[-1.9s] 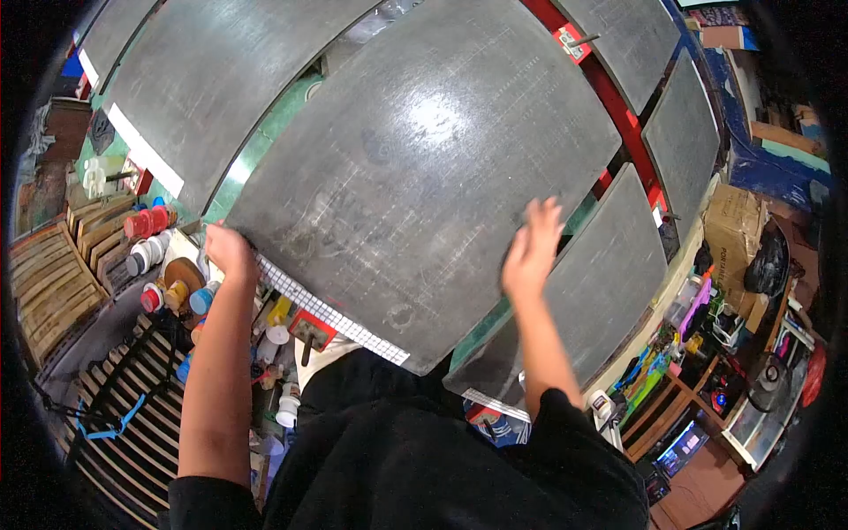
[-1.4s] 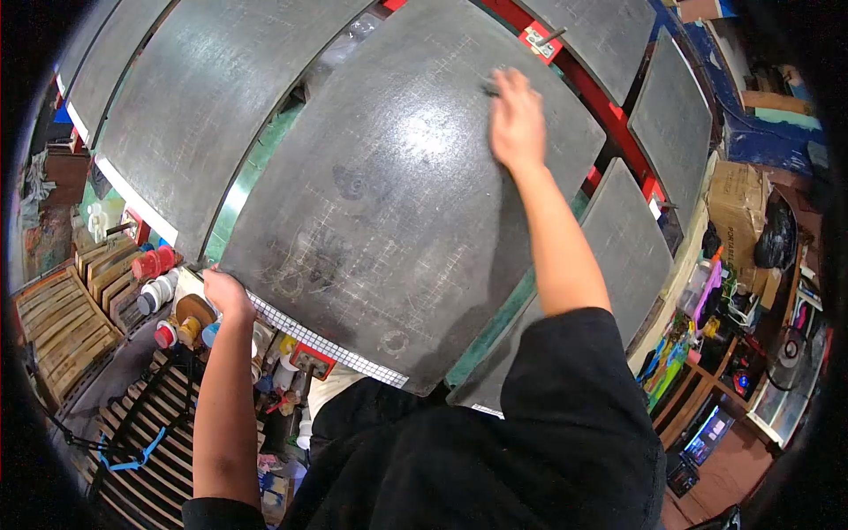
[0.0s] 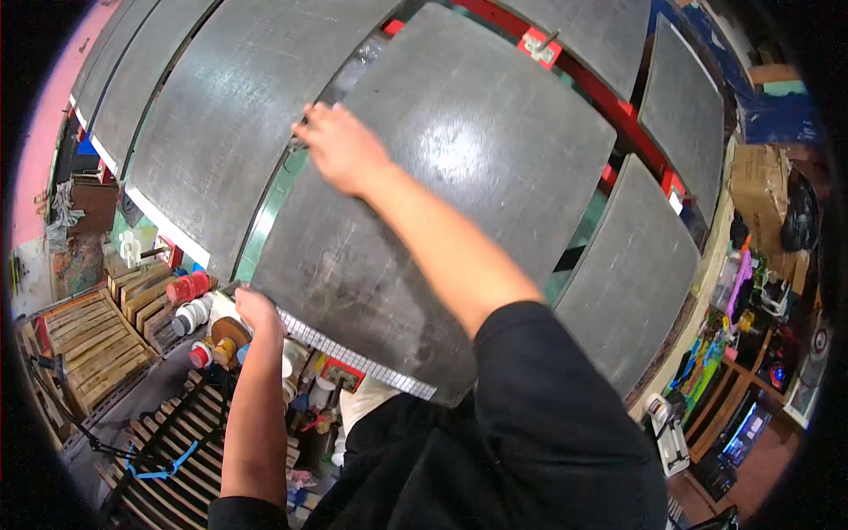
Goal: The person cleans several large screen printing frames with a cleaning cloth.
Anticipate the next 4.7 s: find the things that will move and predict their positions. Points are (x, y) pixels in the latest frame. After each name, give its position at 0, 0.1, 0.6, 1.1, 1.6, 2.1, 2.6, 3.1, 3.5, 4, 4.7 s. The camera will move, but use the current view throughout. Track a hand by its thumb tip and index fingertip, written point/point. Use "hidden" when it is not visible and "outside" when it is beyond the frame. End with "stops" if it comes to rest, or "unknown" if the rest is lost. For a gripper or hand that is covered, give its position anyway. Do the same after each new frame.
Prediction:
grey cleaning cloth: (302, 130) (381, 99) (491, 294) (506, 266) (544, 197) (485, 289) (439, 63) (379, 241) (481, 56) (584, 107) (566, 129)
right hand: (319, 134)/(302, 118) (395, 107)/(379, 91) (497, 308)/(490, 278) (505, 281)/(503, 250) (542, 210)/(549, 182) (475, 307)/(474, 278) (446, 72)/(436, 55) (390, 255)/(384, 224) (486, 62)/(478, 53) (576, 108)/(584, 91) (562, 137)/(575, 122)

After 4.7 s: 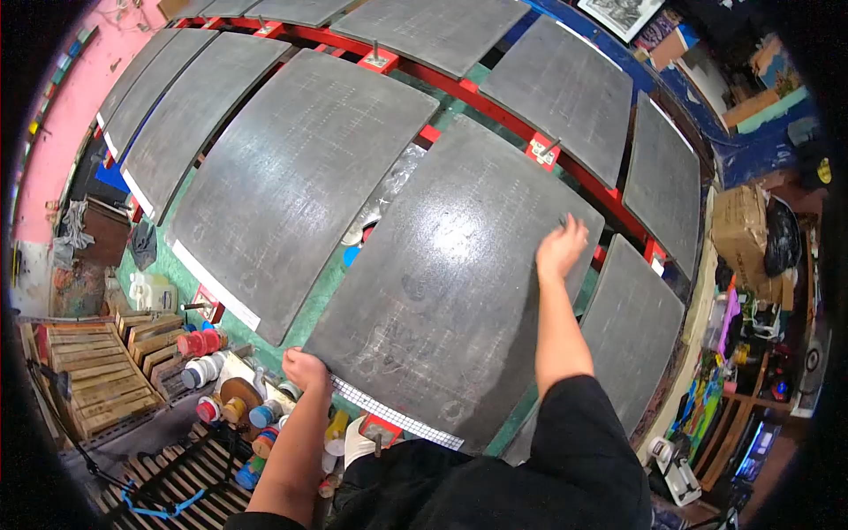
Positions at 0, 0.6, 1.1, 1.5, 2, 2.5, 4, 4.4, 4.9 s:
grey cleaning cloth: (564, 223) (482, 266) (280, 389) (390, 257) (296, 266) (329, 193) (259, 423) (244, 380) (250, 394)
left hand: (290, 351)/(300, 351) (292, 347)/(304, 341) (284, 437)/(283, 435) (273, 464)/(276, 466) (276, 468)/(278, 467) (288, 482)/(292, 482) (251, 414)/(249, 407) (244, 389)/(243, 388) (241, 391)/(232, 380)
right hand: (562, 229)/(572, 216) (490, 248)/(501, 241) (291, 398)/(278, 383) (401, 263)/(387, 246) (301, 263)/(296, 262) (329, 199)/(327, 186) (272, 424)/(261, 412) (319, 439)/(314, 419) (368, 458)/(369, 443)

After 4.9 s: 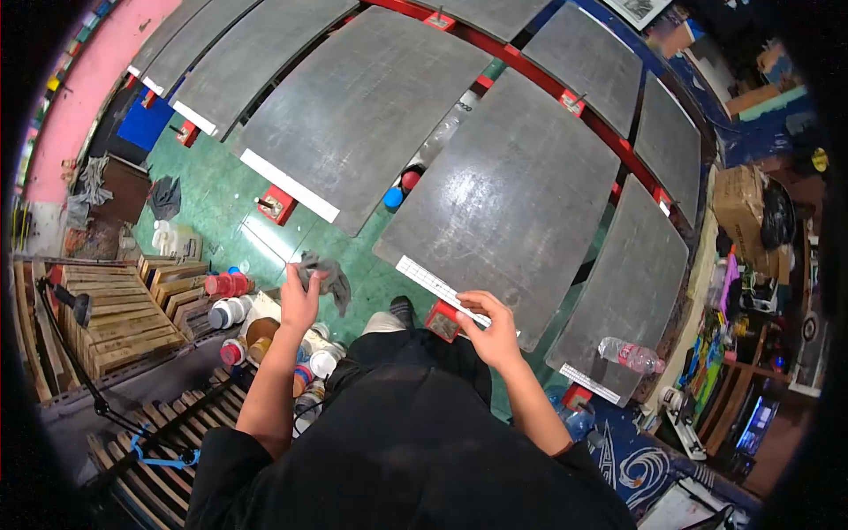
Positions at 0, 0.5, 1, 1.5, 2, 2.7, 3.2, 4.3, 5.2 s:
grey cleaning cloth: (325, 278) (329, 283) (455, 313) (492, 265) (476, 320) (495, 328) (487, 269) (422, 298) (577, 248)
left hand: (318, 273)/(306, 266) (322, 285)/(319, 300) (449, 334)/(454, 303) (377, 339)/(376, 324) (365, 446)/(364, 448) (356, 415)/(357, 418) (360, 393)/(357, 387) (371, 403)/(372, 398) (385, 393)/(380, 384)
right hand: (460, 314)/(461, 298) (477, 318)/(478, 301) (469, 330)/(454, 285) (496, 260)/(499, 245) (499, 330)/(482, 326) (521, 341)/(505, 334) (491, 272)/(481, 261) (437, 298)/(425, 277) (578, 258)/(578, 239)

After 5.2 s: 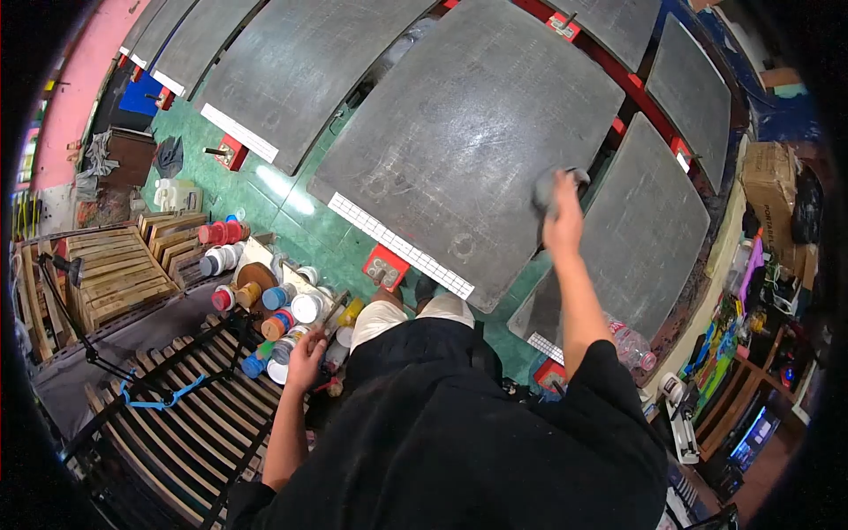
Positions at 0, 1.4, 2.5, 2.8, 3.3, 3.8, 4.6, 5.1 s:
grey cleaning cloth: (554, 189) (529, 187) (521, 185) (521, 184) (520, 184) (521, 185) (269, 194) (367, 175)
left hand: (322, 342)/(321, 331) (314, 355)/(310, 342) (371, 308)/(372, 314) (356, 276)/(355, 269) (348, 269)/(343, 266) (286, 270)/(271, 274) (311, 331)/(316, 323) (314, 391)/(317, 393)
right hand: (555, 203)/(554, 178) (522, 204)/(543, 174) (512, 206)/(523, 184) (511, 206)/(522, 183) (512, 206)/(521, 185) (510, 206)/(523, 183) (287, 199)/(275, 183) (385, 190)/(367, 169)

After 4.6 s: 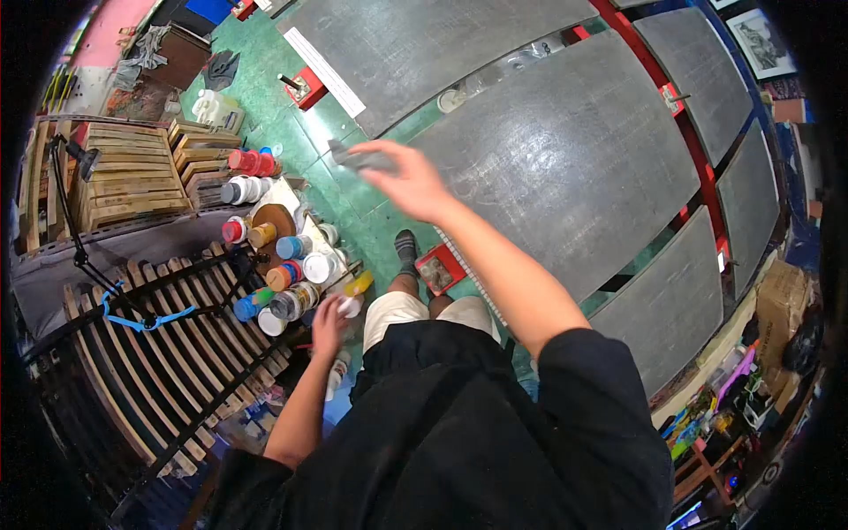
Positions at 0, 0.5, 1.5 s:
grey cleaning cloth: (358, 158) (462, 174) (524, 99)
left hand: (334, 305)/(340, 298) (310, 360)/(311, 362) (269, 178)/(269, 176)
right hand: (378, 171)/(368, 148) (474, 197)/(466, 169) (501, 120)/(511, 95)

